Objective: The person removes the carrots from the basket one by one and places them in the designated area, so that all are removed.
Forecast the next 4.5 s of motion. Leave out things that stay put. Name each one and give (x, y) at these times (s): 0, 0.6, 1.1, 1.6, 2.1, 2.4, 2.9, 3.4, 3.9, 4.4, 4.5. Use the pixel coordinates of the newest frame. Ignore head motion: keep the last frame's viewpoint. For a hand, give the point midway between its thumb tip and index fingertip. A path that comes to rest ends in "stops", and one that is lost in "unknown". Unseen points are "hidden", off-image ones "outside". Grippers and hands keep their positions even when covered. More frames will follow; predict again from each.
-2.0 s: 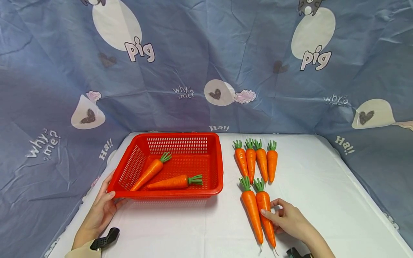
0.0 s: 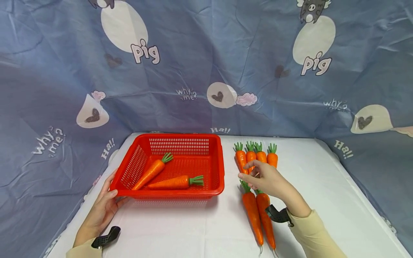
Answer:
right hand: (238, 174) (200, 164) (177, 164) (164, 163) (157, 160) (154, 164) (155, 166) (152, 165) (153, 164) (155, 160) (156, 158)

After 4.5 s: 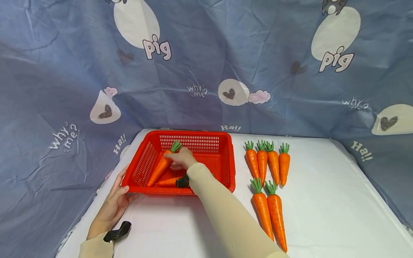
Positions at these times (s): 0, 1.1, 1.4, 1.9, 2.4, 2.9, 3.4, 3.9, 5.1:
orange carrot with green top: (163, 165) (173, 155) (175, 153) (178, 152) (183, 151) (190, 149) (202, 149) (214, 154) (246, 162)
right hand: (166, 155) (176, 149) (178, 146) (180, 145) (183, 141) (188, 139) (199, 138) (210, 143) (243, 151)

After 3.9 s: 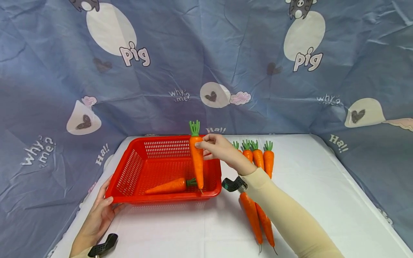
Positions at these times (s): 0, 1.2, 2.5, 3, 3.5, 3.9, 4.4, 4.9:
orange carrot with green top: (197, 156) (229, 162) (265, 178) (279, 189) (282, 201) (281, 209) (280, 213) (280, 214)
right hand: (194, 145) (226, 151) (260, 166) (272, 176) (277, 189) (276, 196) (275, 199) (273, 201)

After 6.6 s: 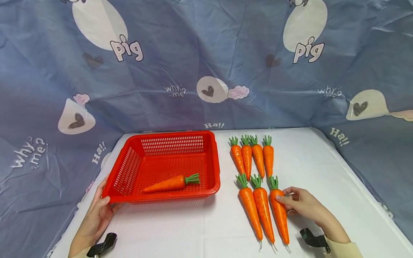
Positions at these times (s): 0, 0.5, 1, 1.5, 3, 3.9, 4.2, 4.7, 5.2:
orange carrot with green top: (279, 211) (275, 210) (276, 211) (268, 204) stops
right hand: (274, 197) (271, 196) (273, 197) (277, 191) (195, 163) (173, 177) (171, 177) (171, 175) (174, 170)

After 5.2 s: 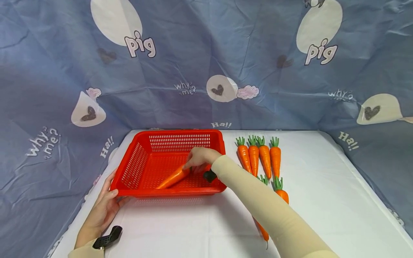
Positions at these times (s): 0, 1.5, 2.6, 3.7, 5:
orange carrot with green top: (179, 175) (180, 170) (182, 163) (191, 149) (231, 141)
right hand: (181, 168) (179, 163) (180, 152) (187, 137) (223, 127)

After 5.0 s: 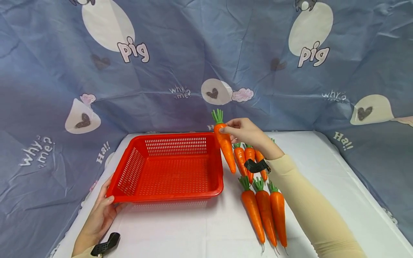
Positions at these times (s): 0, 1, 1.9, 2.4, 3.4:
orange carrot with green top: (225, 144) (271, 167) (291, 193) (296, 203) (293, 211)
right hand: (217, 131) (262, 152) (283, 177) (290, 187) (286, 195)

